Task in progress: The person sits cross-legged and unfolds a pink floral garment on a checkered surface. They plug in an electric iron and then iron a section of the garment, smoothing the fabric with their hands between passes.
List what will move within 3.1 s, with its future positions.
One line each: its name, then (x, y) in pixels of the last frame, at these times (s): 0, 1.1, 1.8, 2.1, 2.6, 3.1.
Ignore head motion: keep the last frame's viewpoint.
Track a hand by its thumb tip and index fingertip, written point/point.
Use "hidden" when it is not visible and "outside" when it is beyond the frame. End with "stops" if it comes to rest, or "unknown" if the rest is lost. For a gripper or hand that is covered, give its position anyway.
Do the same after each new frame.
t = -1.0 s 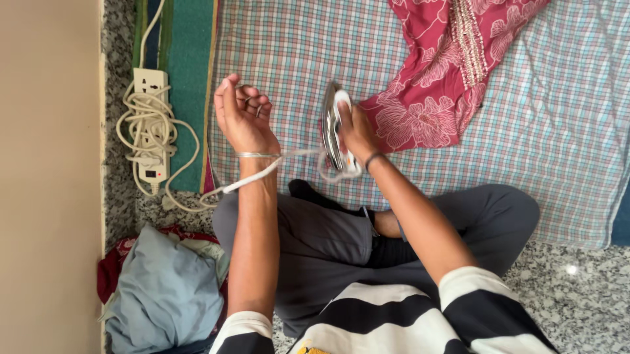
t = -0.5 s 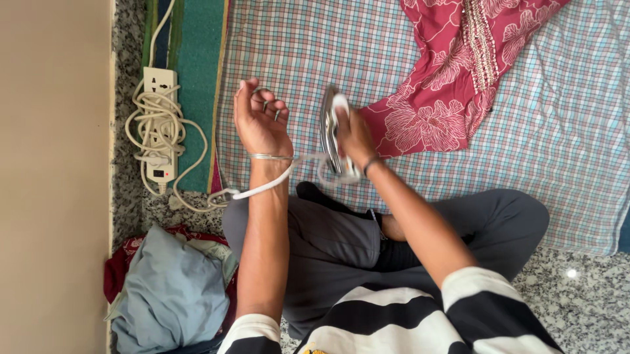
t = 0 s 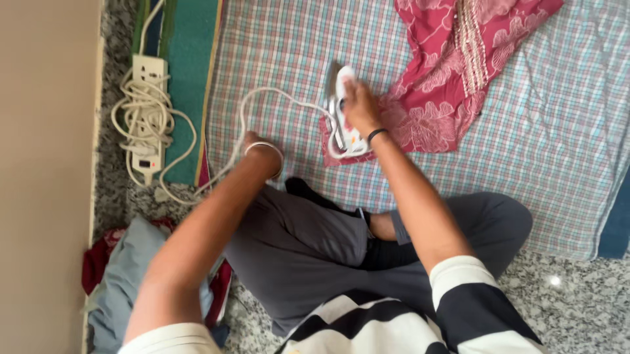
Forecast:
white electric iron: (345, 111) (365, 155) (353, 155) (346, 149) (349, 141) (355, 130)
left hand: (276, 161)/(275, 158) (303, 138)/(298, 131) (318, 124)/(308, 124) (317, 121)/(301, 122) (316, 125)/(308, 125) (310, 107)/(316, 107)
right hand: (346, 79)/(346, 96) (364, 131)/(363, 142) (350, 131)/(346, 133) (344, 125)/(340, 130) (346, 112)/(349, 122) (354, 103)/(351, 119)

